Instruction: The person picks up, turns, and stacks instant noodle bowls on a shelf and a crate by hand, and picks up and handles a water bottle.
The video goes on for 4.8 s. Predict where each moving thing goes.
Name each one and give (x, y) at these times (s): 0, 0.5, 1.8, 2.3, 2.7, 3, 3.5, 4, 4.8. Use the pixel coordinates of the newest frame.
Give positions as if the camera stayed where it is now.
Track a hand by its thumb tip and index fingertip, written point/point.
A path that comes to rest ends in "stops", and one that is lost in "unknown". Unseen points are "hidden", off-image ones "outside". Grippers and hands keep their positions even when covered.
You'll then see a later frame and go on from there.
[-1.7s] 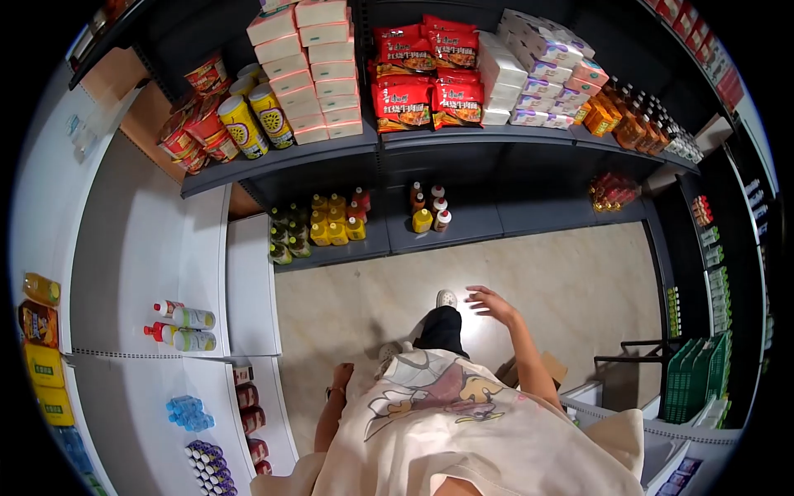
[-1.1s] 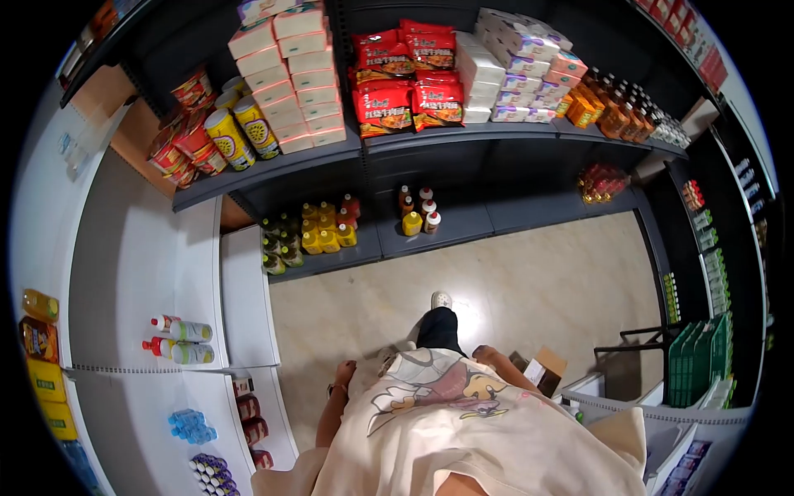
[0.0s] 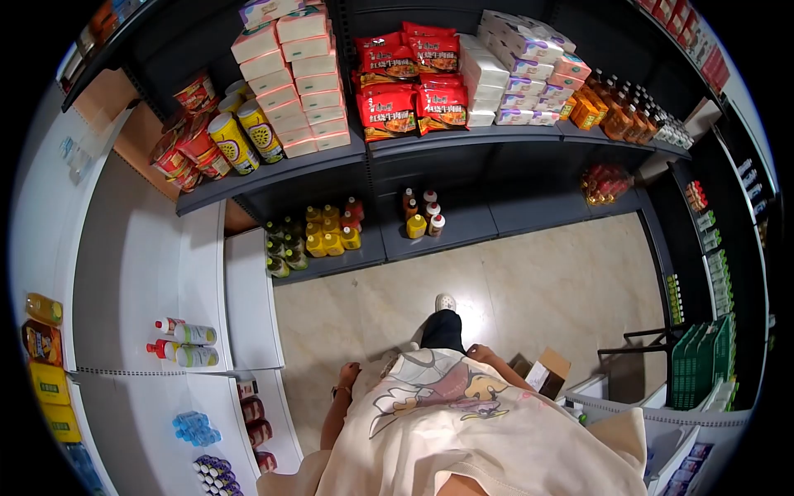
left hand: (358, 362)/(360, 363) (358, 365)/(359, 364) (356, 364)/(356, 364) (355, 366)/(356, 369) (365, 365)/(364, 365) (375, 341)/(376, 342) (370, 353)/(372, 355) (300, 345)/(305, 345) (301, 369)/(306, 366)
right hand: (463, 353)/(466, 352) (462, 354)/(465, 354) (459, 353)/(463, 352) (463, 349)/(465, 349) (470, 330)/(467, 330) (483, 284)/(477, 283) (449, 257)/(441, 261) (359, 263)/(355, 267) (246, 272)/(250, 271)

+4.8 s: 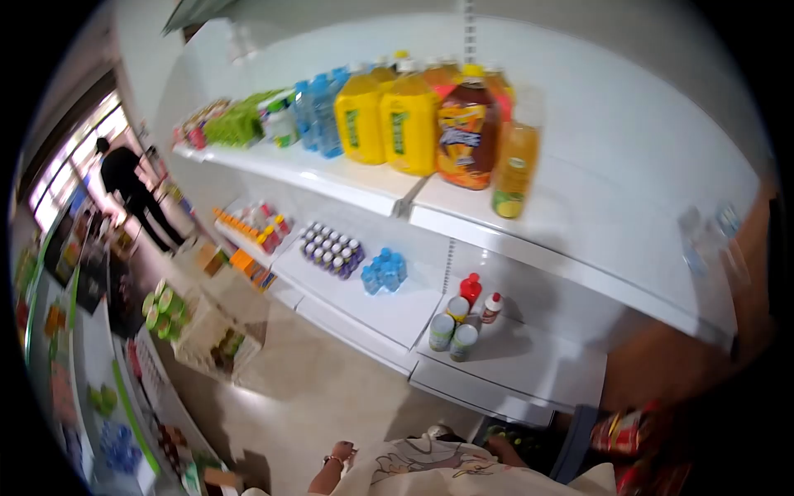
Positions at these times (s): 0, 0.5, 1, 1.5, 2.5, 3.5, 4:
green instant noodle bowl: (169, 303) (169, 303) (169, 303) (169, 303) (169, 303) (170, 296) (208, 383)
left hand: (353, 443)/(356, 445) (345, 467)/(348, 468) (279, 458)/(284, 459) (268, 462)/(274, 464) (173, 342)/(178, 342) (161, 317)/(170, 314) (187, 369)/(205, 363)
right hand: (486, 435)/(485, 439) (429, 377)/(433, 378) (328, 398)/(330, 400) (314, 386)/(323, 388) (231, 329)/(234, 333) (167, 297)/(171, 291) (184, 403)/(184, 403)

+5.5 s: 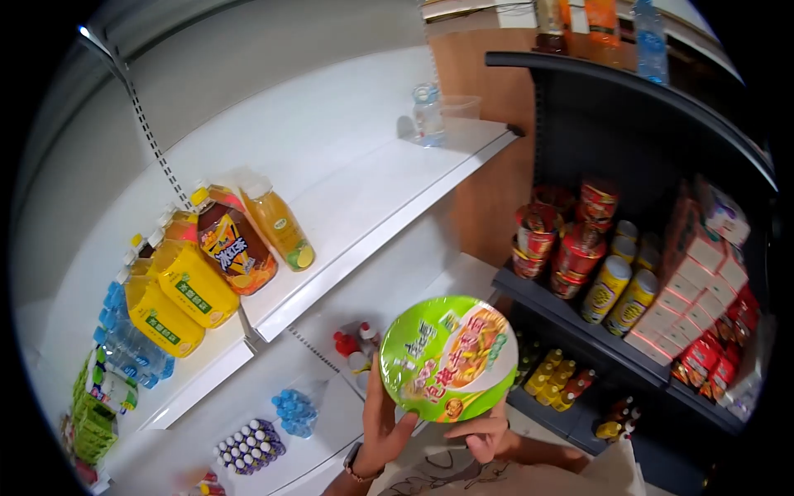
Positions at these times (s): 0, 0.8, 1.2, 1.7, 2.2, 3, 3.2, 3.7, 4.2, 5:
green instant noodle bowl: (449, 361) (357, 175) (321, 173) stops
left hand: (417, 410)/(375, 352) (402, 202)/(371, 183) (424, 243)/(398, 215) (368, 427)/(348, 410) outside outside unknown
right hand: (466, 438)/(448, 431) (396, 228)/(384, 192) (337, 218)/(327, 195) (341, 231)/(328, 212) (305, 494)/(285, 484) unknown

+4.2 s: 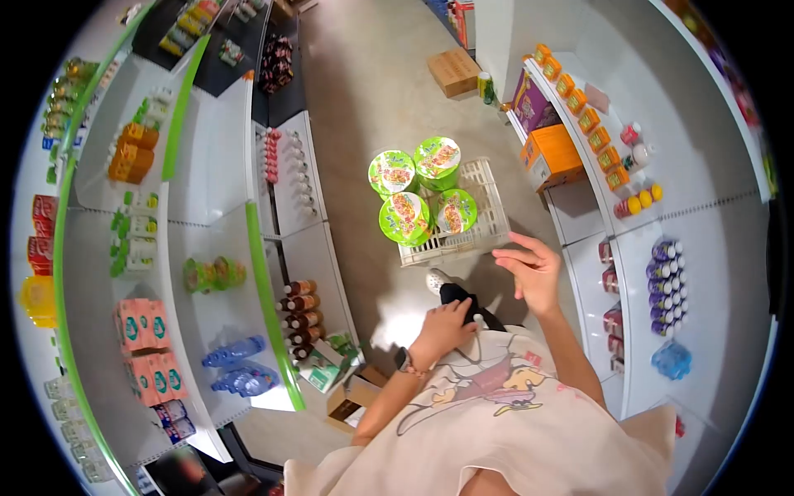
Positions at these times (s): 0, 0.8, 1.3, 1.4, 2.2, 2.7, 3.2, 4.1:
green instant noodle bowl: (404, 218) (401, 218) (412, 324) (413, 354) outside outside hidden hidden
left hand: (474, 326)/(466, 299) (397, 236)/(374, 234) (417, 347)/(402, 355) (426, 375)/(412, 384) outside unknown
right hand: (503, 259)/(508, 231) (422, 197)/(418, 200) (425, 289)/(411, 293) (417, 322)/(405, 326) outside outside unknown

